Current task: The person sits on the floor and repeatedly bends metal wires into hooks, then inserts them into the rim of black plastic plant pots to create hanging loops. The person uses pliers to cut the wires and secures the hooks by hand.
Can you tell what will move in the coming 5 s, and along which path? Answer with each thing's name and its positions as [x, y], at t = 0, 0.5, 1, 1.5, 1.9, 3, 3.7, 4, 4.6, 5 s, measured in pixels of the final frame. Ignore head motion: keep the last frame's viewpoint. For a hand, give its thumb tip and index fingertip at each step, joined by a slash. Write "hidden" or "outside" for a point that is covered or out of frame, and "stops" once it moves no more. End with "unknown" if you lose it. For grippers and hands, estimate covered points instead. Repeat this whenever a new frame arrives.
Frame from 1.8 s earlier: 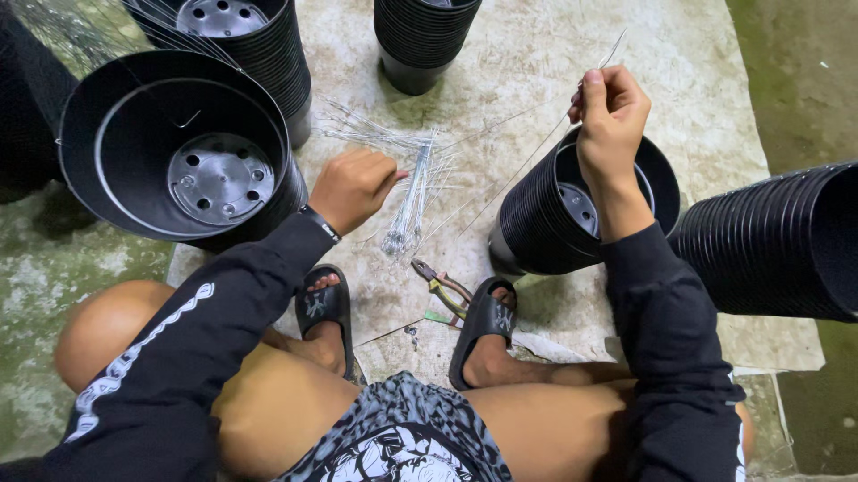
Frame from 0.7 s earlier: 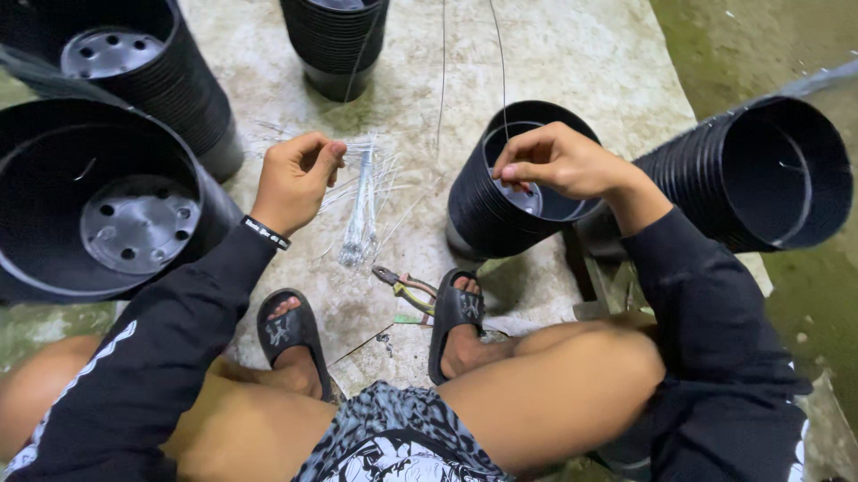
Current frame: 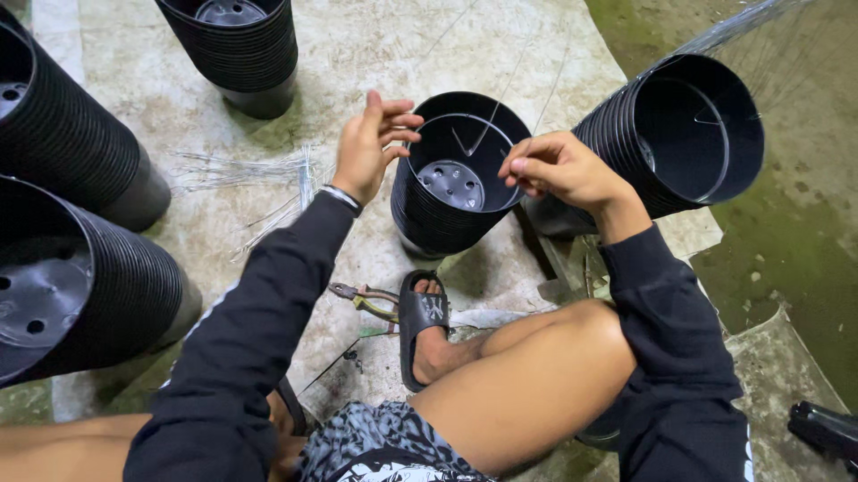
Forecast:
black plastic plant pot: [464, 159] [462, 148] [448, 112] [251, 189] [230, 187] [283, 232] [252, 250] [252, 250] [279, 244] [287, 236]
three-strand metal wire hanger: [516, 64] [581, 18] outside outside outside outside outside [264, 1] [272, 36] [265, 31]
left hand: [382, 100]/[405, 110] [445, 203]/[441, 199] [435, 219]/[448, 204] [303, 293]/[309, 271] [291, 291]/[295, 267] [390, 252]/[375, 235] [112, 121]/[134, 116] [115, 147]/[127, 154] [203, 175]/[215, 175] [218, 167]/[224, 183]
right hand: [516, 165]/[506, 174] [525, 119]/[515, 127] [559, 32]/[545, 54] [421, 29]/[417, 54] [350, 35]/[350, 60] [294, 81]/[297, 106] [338, 156]/[353, 176] [360, 154]/[356, 162] [394, 175]/[386, 171] [395, 170]/[386, 168]

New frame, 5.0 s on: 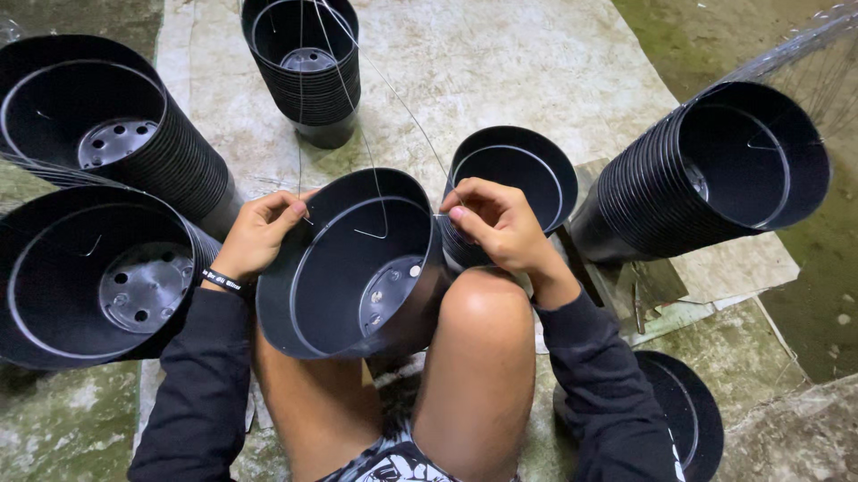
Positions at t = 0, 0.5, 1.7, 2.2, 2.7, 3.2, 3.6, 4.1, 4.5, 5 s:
black plastic plant pot: [355, 268] [357, 266] [358, 265] [350, 272] [321, 278] [312, 275] [319, 269] [322, 271] [318, 271] [312, 264]
three-strand metal wire hanger: [351, 100] [362, 101] [352, 101] [357, 92] [348, 87] [340, 78] [344, 78] [346, 77] [367, 72] [293, 79]
left hand: [301, 207]/[304, 220] [301, 206]/[305, 217] [302, 206]/[308, 213] [276, 220]/[284, 221] [257, 230]/[258, 231] [256, 226]/[257, 225] [264, 221]/[265, 222] [263, 216]/[266, 217] [261, 215]/[264, 215] [234, 200]/[238, 200]
right hand: [453, 214]/[444, 211] [454, 218]/[446, 213] [451, 208]/[439, 201] [440, 197]/[425, 186] [393, 175]/[387, 170] [378, 185]/[371, 172] [367, 196]/[375, 174] [360, 197]/[375, 186] [359, 188]/[380, 188] [352, 180]/[376, 162]

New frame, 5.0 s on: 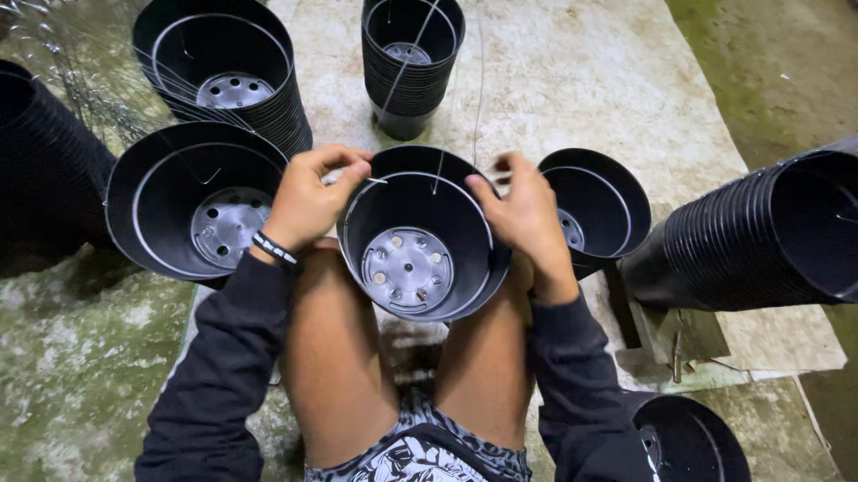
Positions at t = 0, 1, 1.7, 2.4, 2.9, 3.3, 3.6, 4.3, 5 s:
black plastic plant pot: [420, 238] [449, 260] stops
three-strand metal wire hanger: [445, 74] [422, 98] [427, 108] stops
left hand: [365, 167]/[365, 168] [409, 194]/[402, 198] [423, 210]/[420, 214] [422, 208]/[421, 214] [424, 211]/[424, 216] [424, 210]/[424, 215] [423, 210]/[422, 217] [422, 210]/[423, 215] [423, 213]/[420, 208]
right hand: [467, 172]/[490, 160] [488, 247]/[490, 222] stops

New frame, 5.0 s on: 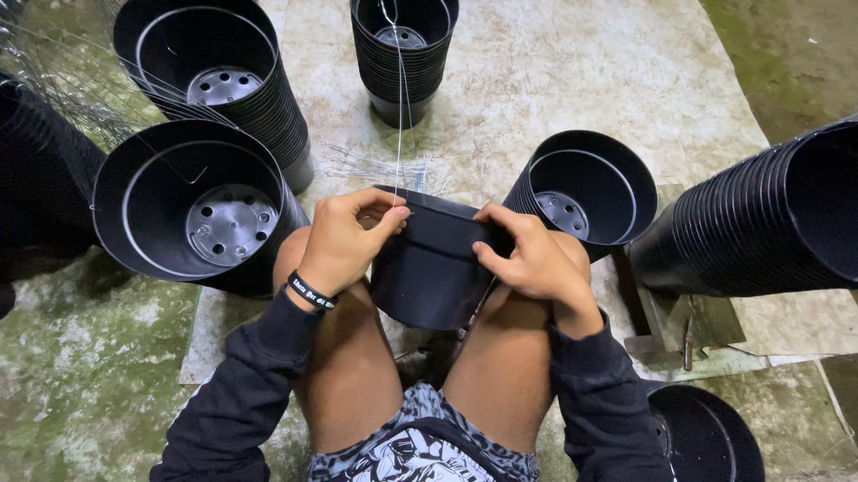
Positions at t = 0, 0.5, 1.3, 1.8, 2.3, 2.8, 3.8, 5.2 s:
black plastic plant pot: [433, 258] [433, 259] [434, 258] [435, 258] [435, 260] [441, 250] [440, 213] [425, 229]
three-strand metal wire hanger: [402, 100] [413, 101] [415, 100] [412, 100] [424, 99] [422, 100] [387, 108] [348, 126]
left hand: [404, 210]/[402, 204] [398, 206]/[403, 203] [397, 205]/[404, 202] [402, 205]/[405, 201] [412, 207]/[405, 202] [406, 206]/[402, 203] [421, 247]/[418, 226] [414, 279]/[409, 267]
right hand: [474, 248]/[475, 223] [475, 251]/[478, 230] [474, 248]/[476, 224] [475, 248]/[478, 223] [474, 247]/[475, 221] [467, 250]/[468, 223] [491, 252]/[484, 234] [442, 292]/[437, 274]

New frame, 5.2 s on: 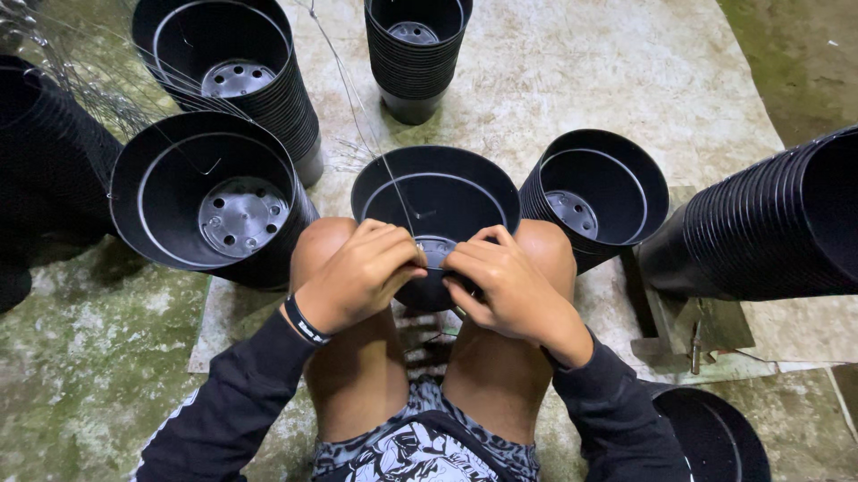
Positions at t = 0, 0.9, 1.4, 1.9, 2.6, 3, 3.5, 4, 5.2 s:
three-strand metal wire hanger: [359, 120] [363, 118] [333, 123] [383, 113] [376, 114] [377, 113] [371, 119] [360, 116] [358, 119]
left hand: [422, 275]/[417, 263] [423, 273]/[418, 264] [422, 275]/[420, 268] [421, 276]/[419, 265] [425, 274]/[417, 269] [417, 276]/[424, 271] [421, 261]/[418, 258] [418, 257]/[414, 259] [416, 266]/[411, 266]
right hand: [450, 289]/[445, 271] [453, 286]/[446, 272] [442, 288]/[441, 258] [426, 243]/[426, 242] [420, 244]/[423, 239] [415, 232]/[419, 231] [416, 268]/[428, 248] [432, 275]/[430, 263] [429, 273]/[438, 269]

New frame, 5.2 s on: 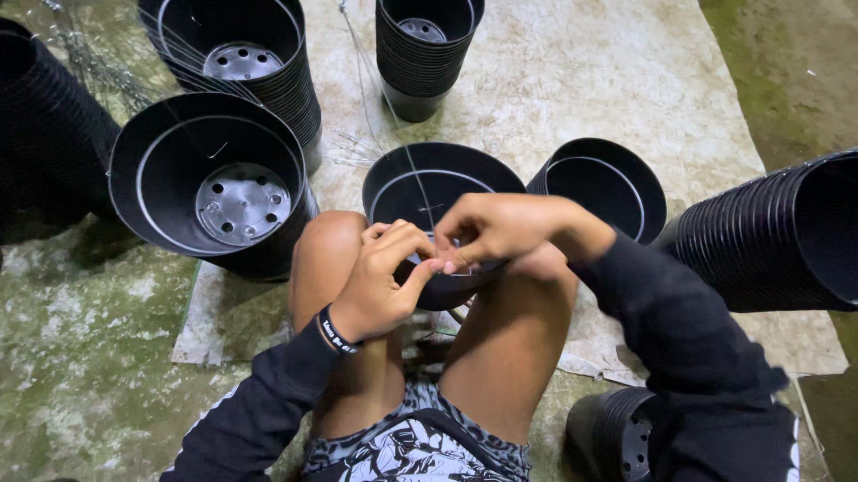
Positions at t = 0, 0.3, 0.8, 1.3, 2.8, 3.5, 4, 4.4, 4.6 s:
black plastic plant pot: [442, 222] [443, 223] [448, 219] [452, 231] [460, 220] stops
three-strand metal wire hanger: [386, 114] [391, 111] [399, 103] [439, 45] [526, 101] [512, 97] [506, 100] [517, 96] [513, 100]
left hand: [435, 264]/[430, 264] [434, 260]/[430, 261] [437, 253]/[434, 255] [374, 194]/[339, 140] [466, 261]/[461, 243] [471, 249]/[469, 254] [466, 263]/[474, 249] [472, 246]/[468, 244] [473, 242]/[466, 243]
right hand: [446, 272]/[453, 269] [440, 288]/[443, 265] [438, 268]/[444, 262] [537, 180]/[537, 189] [478, 229]/[479, 224] [476, 221]/[484, 225] [474, 205]/[477, 210] [480, 240]/[482, 223] [471, 272]/[491, 245]

